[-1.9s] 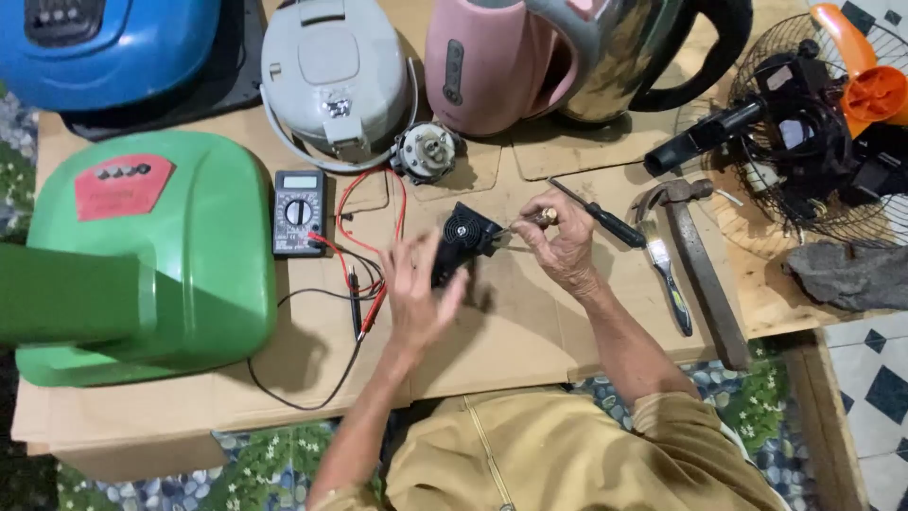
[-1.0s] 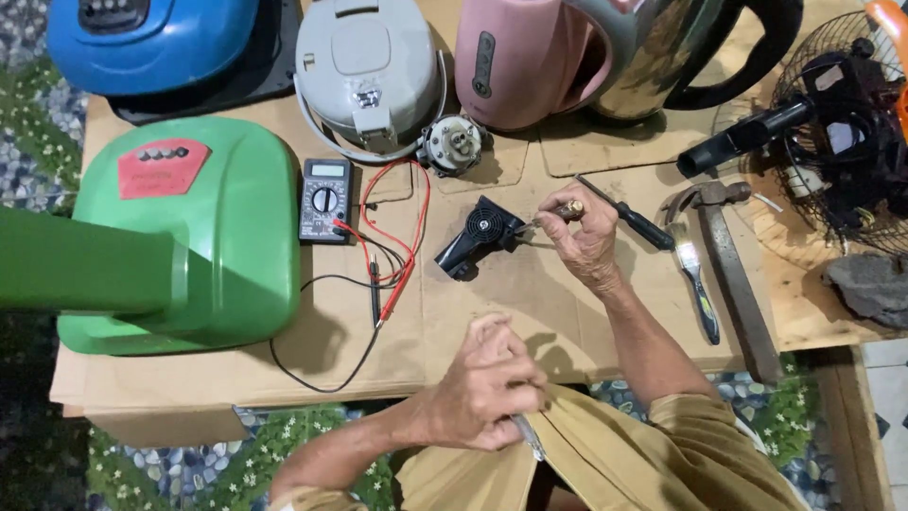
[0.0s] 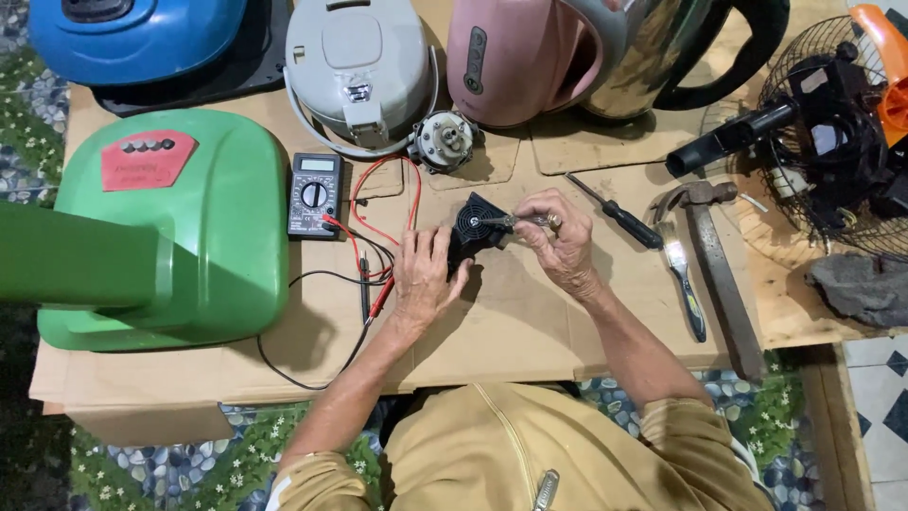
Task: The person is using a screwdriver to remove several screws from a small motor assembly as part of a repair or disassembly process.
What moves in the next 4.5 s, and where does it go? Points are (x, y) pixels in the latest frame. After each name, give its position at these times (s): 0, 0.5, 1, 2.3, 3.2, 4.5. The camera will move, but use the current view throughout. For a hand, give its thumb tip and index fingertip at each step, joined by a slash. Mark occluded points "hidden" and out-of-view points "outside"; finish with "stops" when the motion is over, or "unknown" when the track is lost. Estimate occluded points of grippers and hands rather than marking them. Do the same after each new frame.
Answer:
thin tester screwdriver with brass cap: (519, 220) (511, 221) (502, 227) (511, 226) (509, 229) (511, 241)
right hand: (514, 221)/(518, 209) (507, 228)/(516, 206) (506, 239)/(501, 230) (520, 230)/(515, 218) (511, 240)/(509, 225) (494, 244)/(498, 238)

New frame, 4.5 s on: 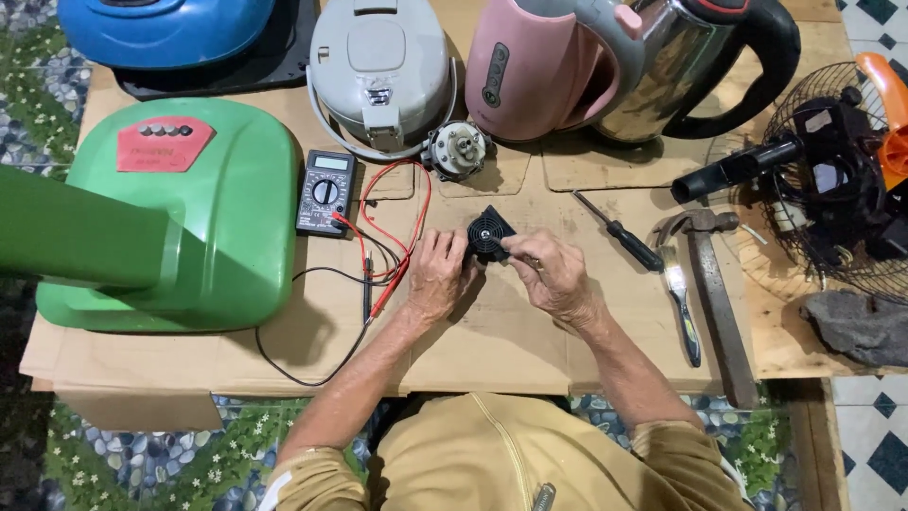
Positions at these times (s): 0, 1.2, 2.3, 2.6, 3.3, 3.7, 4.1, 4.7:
thin tester screwdriver with brass cap: (519, 253) (517, 248) (532, 228) (524, 239) stops
right hand: (502, 254)/(507, 248) (511, 254)/(517, 248) (538, 221)/(546, 219) (523, 234)/(531, 229) (519, 246)/(526, 241) stops

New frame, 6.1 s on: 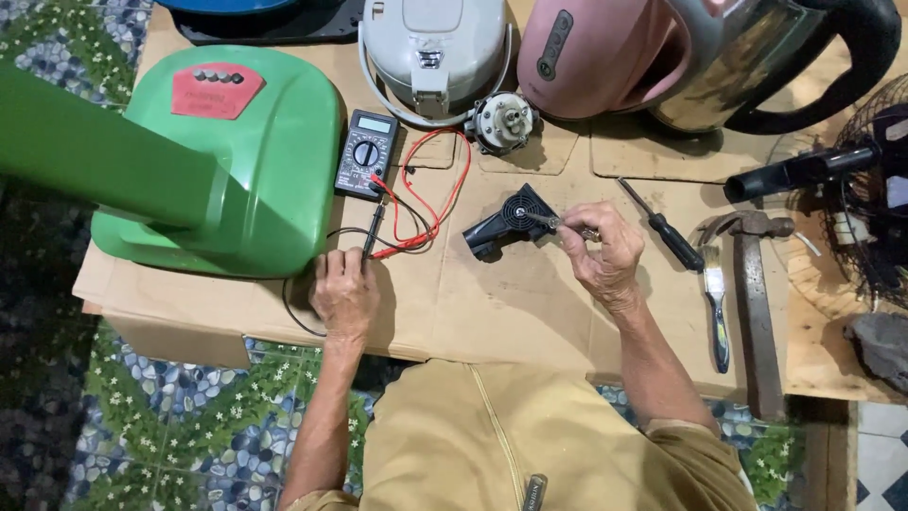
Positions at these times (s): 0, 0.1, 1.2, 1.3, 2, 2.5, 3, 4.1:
thin tester screwdriver with brass cap: (562, 226) (561, 224) (568, 228) (566, 230) (569, 228) (567, 232) (573, 234) (621, 248)
left hand: (364, 263)/(360, 255) (362, 263)/(357, 254) (515, 162)/(485, 108) (513, 170)/(485, 118) (500, 236)/(500, 211) (501, 239)/(506, 213) (505, 237)/(505, 211) (510, 236)/(501, 211)
right hand: (559, 223)/(569, 223) (560, 223)/(569, 223) (566, 228)/(574, 224) (562, 228)/(570, 224) (565, 231)/(567, 219) (560, 230)/(573, 224) (571, 234)/(580, 227) (525, 243)/(550, 197)

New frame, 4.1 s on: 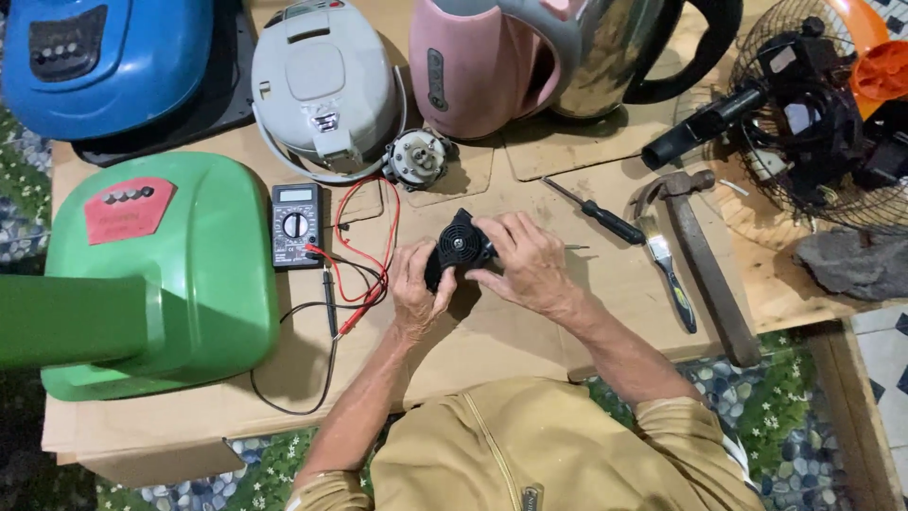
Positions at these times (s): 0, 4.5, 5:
thin tester screwdriver with brass cap: (556, 247) (738, 295) (757, 294)
black-handled screwdriver: (597, 213) (657, 248) (659, 245)
right hand: (468, 268)/(475, 219) (654, 261)/(677, 259) (655, 251)/(678, 246)

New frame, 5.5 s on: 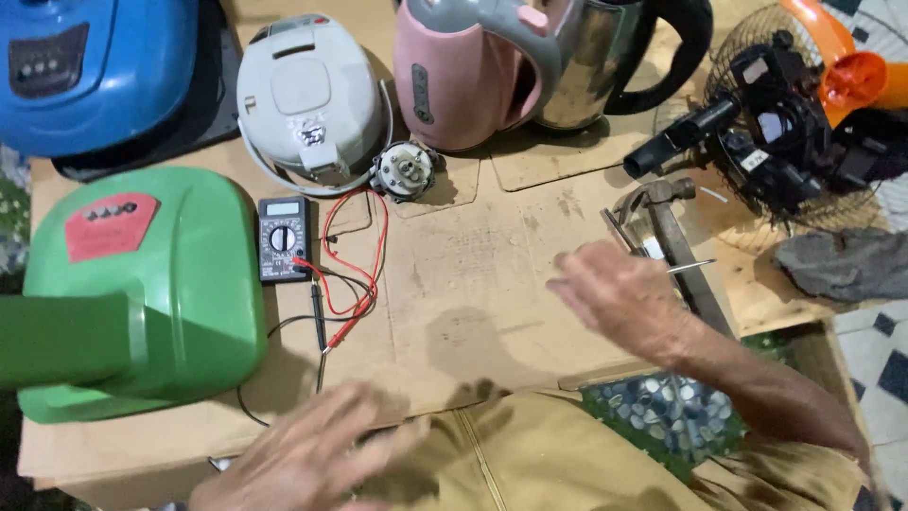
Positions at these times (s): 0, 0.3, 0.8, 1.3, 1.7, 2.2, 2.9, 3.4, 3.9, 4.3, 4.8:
thin tester screwdriver with brass cap: (675, 270) (573, 279) (513, 293) (567, 254) (595, 255) (572, 279) (566, 291) (563, 295) (506, 313) (427, 311) (469, 296)
left hand: (393, 504)/(423, 428) (438, 440)/(440, 370) (485, 434)/(463, 400) (473, 383)/(468, 376) (613, 298)/(605, 318) (575, 338)/(584, 329) (595, 472)/(654, 398) (647, 266)/(630, 230) (441, 425)/(451, 369) (432, 393)/(427, 342) (426, 384)/(428, 334)
right hand: (550, 282)/(560, 262) (517, 342)/(496, 329) (557, 395)/(543, 369) (503, 332)/(539, 333) (535, 320)/(531, 318) (650, 350)/(631, 323) (687, 288)/(708, 301) (425, 334)/(398, 313) (463, 332)/(480, 342) (431, 314)/(386, 308) (470, 336)/(436, 296)

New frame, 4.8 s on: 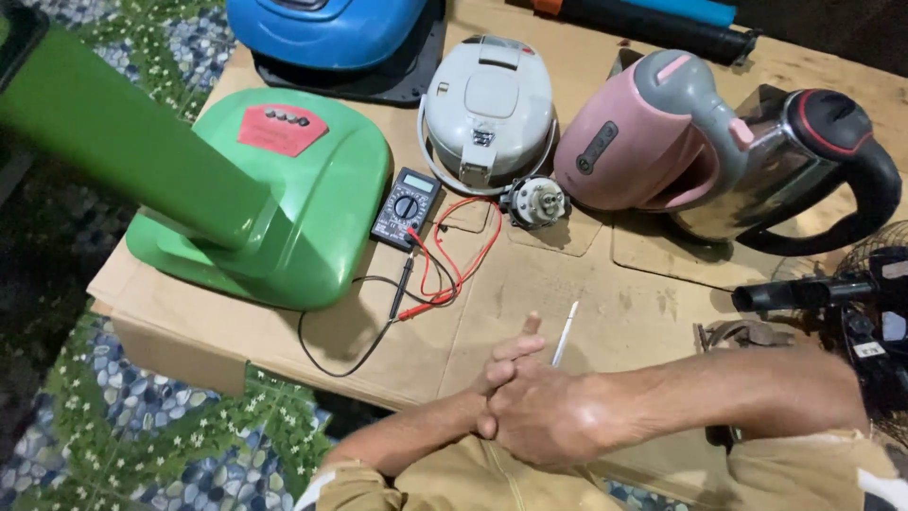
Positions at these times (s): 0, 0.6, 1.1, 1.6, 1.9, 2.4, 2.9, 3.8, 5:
thin tester screwdriver with brass cap: (562, 343) hidden hidden (628, 370) (623, 358) (599, 327) (583, 286) (592, 280) (609, 315)
small metal motor: (538, 202) (538, 202) (538, 202) (538, 202) (538, 202) (521, 262) (516, 257) (524, 268) (530, 267)
left hand: (495, 404)/(522, 360) (570, 346)/(605, 238) (431, 121)/(409, 103) (442, 117)/(404, 107) (426, 111)/(401, 97) (421, 118)/(427, 90) (434, 173)/(435, 138) (497, 293)/(504, 259) (501, 280)/(503, 260)
right hand: (544, 380)/(531, 328) (576, 338)/(518, 298) (566, 326)/(550, 308) (561, 347)/(548, 327) (552, 336)/(543, 312) (512, 311)/(542, 268) (502, 279)/(508, 254) (565, 280)/(568, 253) (610, 287)/(616, 287)

